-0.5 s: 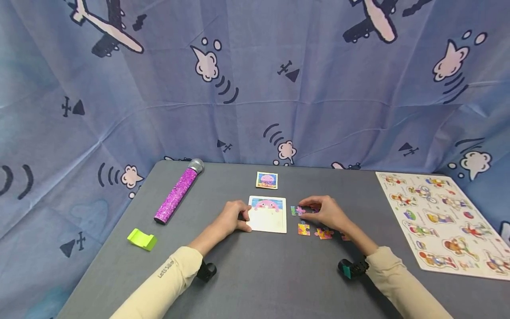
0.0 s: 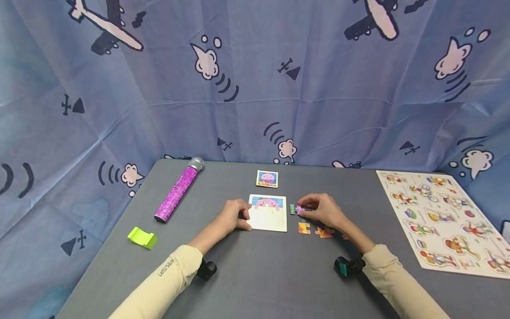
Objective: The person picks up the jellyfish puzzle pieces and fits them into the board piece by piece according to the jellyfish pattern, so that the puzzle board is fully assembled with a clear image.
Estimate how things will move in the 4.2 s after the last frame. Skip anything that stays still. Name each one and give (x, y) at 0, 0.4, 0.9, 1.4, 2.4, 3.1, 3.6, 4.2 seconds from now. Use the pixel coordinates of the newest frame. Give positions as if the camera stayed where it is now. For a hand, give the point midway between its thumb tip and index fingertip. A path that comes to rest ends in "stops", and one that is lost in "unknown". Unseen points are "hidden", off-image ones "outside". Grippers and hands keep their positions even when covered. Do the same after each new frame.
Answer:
green and pink puzzle piece: (297, 209) (293, 205) (278, 209) (268, 210) (256, 210) stops
right hand: (307, 209) (303, 205) (289, 207) (279, 209) (267, 209) stops

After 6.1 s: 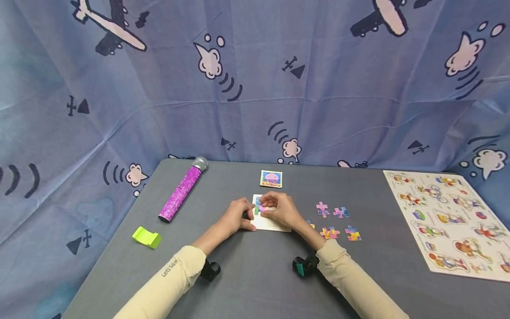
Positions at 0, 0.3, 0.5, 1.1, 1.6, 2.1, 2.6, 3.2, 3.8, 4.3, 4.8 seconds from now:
pink puzzle piece: (323, 209) (323, 209) (323, 209) (323, 209) (323, 209) (323, 209) (322, 209) (316, 206) (299, 206) (284, 209) (275, 211)
right hand: (269, 208) (270, 206) (276, 203) (276, 201) (286, 199) (320, 200) (333, 208) (328, 205) (312, 206) (297, 207) (288, 208)

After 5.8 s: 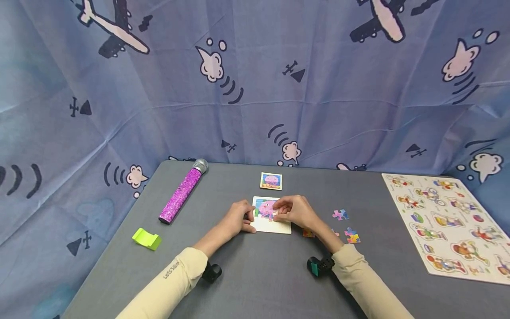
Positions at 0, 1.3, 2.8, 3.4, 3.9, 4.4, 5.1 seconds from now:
blue and pink puzzle piece: (340, 214) (340, 214) (340, 213) (331, 210) (319, 210) (306, 210) (285, 212)
right hand: (282, 213) (299, 203) (352, 211) (344, 209) (333, 210) (319, 210) (299, 211)

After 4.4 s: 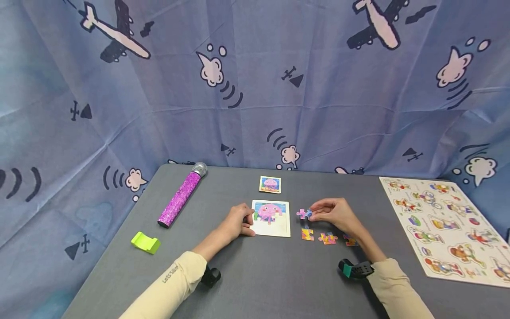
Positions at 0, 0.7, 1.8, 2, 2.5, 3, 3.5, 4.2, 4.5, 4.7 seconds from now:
blue and pink puzzle piece: (304, 214) (284, 215) (280, 217) stops
orange and yellow corner puzzle piece: (308, 234) (308, 234) (308, 234) (308, 234) (308, 234) (308, 234) (308, 234) (305, 230) (299, 228) (294, 227)
right hand: (318, 213) (298, 214) (291, 218) (290, 217) (288, 215) (305, 215) (320, 232) (317, 231) (312, 228) (306, 227)

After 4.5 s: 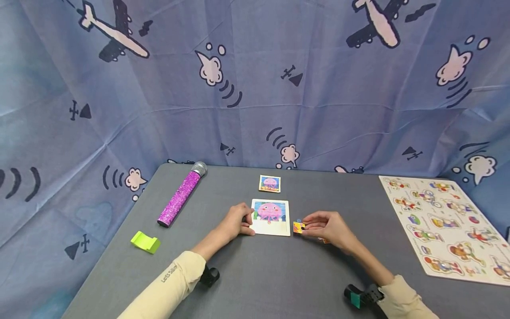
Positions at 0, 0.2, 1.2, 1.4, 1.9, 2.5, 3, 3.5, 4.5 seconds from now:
orange and yellow corner puzzle piece: (299, 227) (294, 227) (261, 225) stops
right hand: (311, 227) (306, 226) (273, 223) (271, 223) (270, 223) (269, 221) (288, 216) (321, 218) (339, 233)

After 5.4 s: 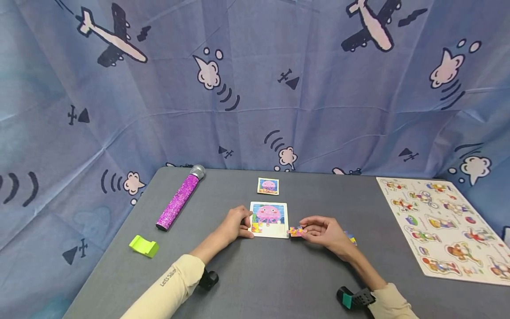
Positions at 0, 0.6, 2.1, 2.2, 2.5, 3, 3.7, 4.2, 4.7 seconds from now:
orange and pink puzzle piece: (297, 231) (278, 228) (268, 227) stops
right hand: (310, 229) (291, 226) (279, 226) (280, 226) (279, 225) (280, 224) (319, 226) (349, 228) (360, 236)

